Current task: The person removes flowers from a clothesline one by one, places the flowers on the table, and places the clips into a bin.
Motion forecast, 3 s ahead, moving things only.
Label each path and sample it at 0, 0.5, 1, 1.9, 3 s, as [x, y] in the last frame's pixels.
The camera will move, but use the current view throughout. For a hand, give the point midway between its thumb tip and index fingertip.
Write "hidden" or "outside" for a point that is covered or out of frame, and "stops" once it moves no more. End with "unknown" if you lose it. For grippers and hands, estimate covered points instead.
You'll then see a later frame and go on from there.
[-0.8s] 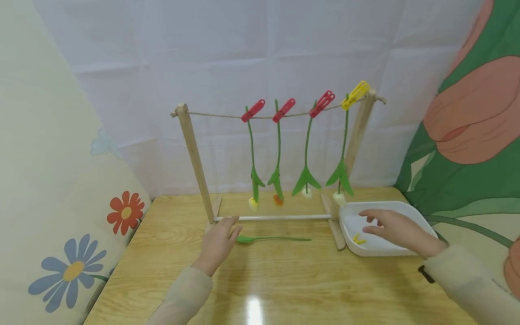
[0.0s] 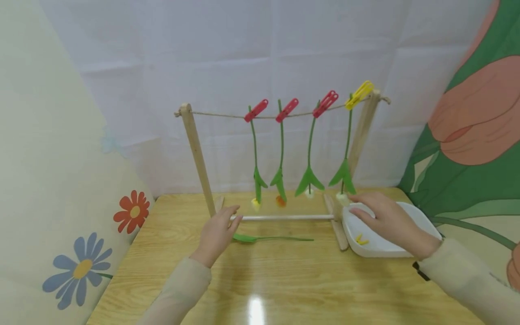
left hand: [241, 215] [245, 207] [250, 194] [253, 154] [258, 141]
right hand: [353, 206] [340, 194] [329, 187] [315, 164] [295, 124]

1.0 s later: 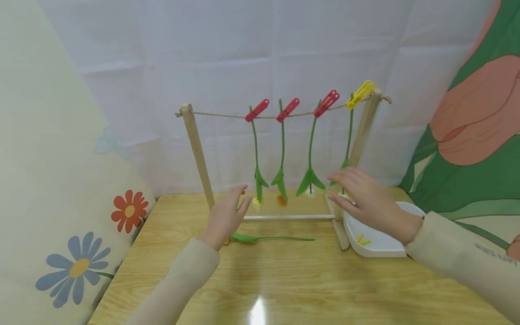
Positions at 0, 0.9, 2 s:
left hand: [251, 193] [253, 154] [259, 141]
right hand: [330, 187] [316, 164] [296, 124]

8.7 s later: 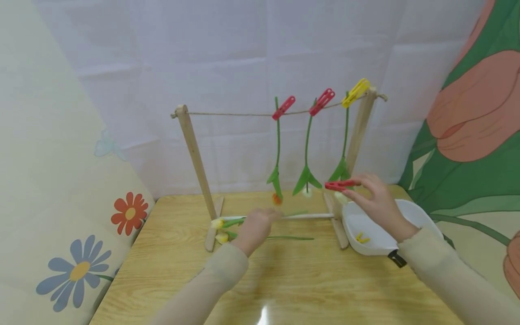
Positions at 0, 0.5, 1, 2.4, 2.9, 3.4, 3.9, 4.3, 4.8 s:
yellow tulip: [256, 218] [259, 222] [258, 225] [260, 228] [260, 229] stops
red clothespin: [340, 185] [349, 190] [358, 193] [363, 204] [362, 208] [359, 211] [356, 217] [356, 220] [354, 222]
left hand: [276, 219] [284, 225] [284, 226] [289, 236] stops
right hand: [348, 189] [356, 193] [364, 193] [370, 207] [369, 212] [365, 214] [362, 221] [360, 225] [358, 226]

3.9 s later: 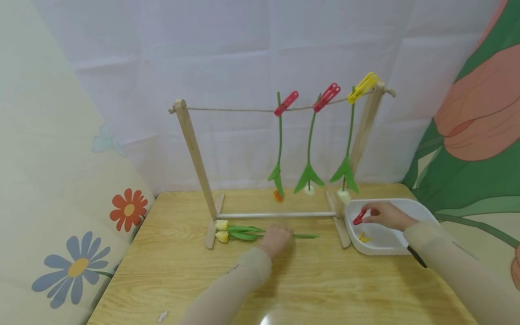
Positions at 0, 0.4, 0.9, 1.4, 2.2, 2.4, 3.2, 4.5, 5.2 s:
red clothespin: [360, 217] [359, 220] [357, 222] [356, 223] [357, 231] stops
left hand: [288, 240] [287, 239] [288, 239] [288, 239] [284, 238] [282, 237] [272, 227] [267, 214] [272, 201]
right hand: [366, 221] [364, 225] [361, 226] [364, 227] [366, 228] [367, 227] [373, 217] [374, 206] [367, 191]

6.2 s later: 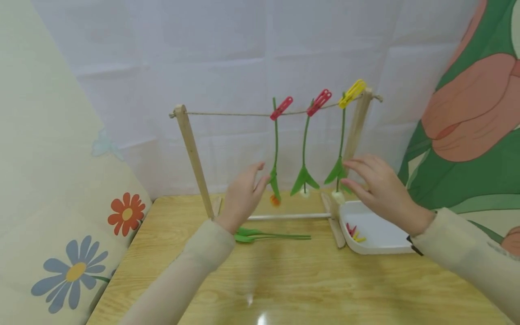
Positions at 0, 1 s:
left hand: [270, 171] [280, 148]
right hand: [347, 173] [322, 145]

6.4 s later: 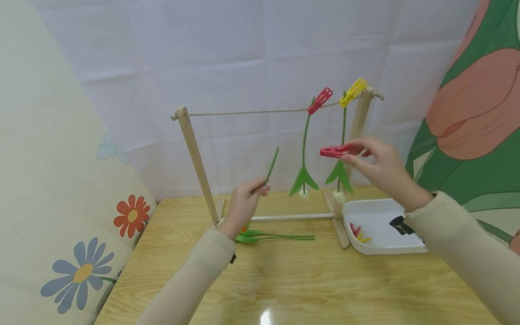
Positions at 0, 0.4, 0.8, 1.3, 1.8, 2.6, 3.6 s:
orange tulip: hidden [259, 195] [260, 204] [262, 212] [262, 215] [261, 220] [259, 223]
red clothespin: hidden [342, 157] [349, 166] [352, 173] [357, 180] [362, 188] [371, 199]

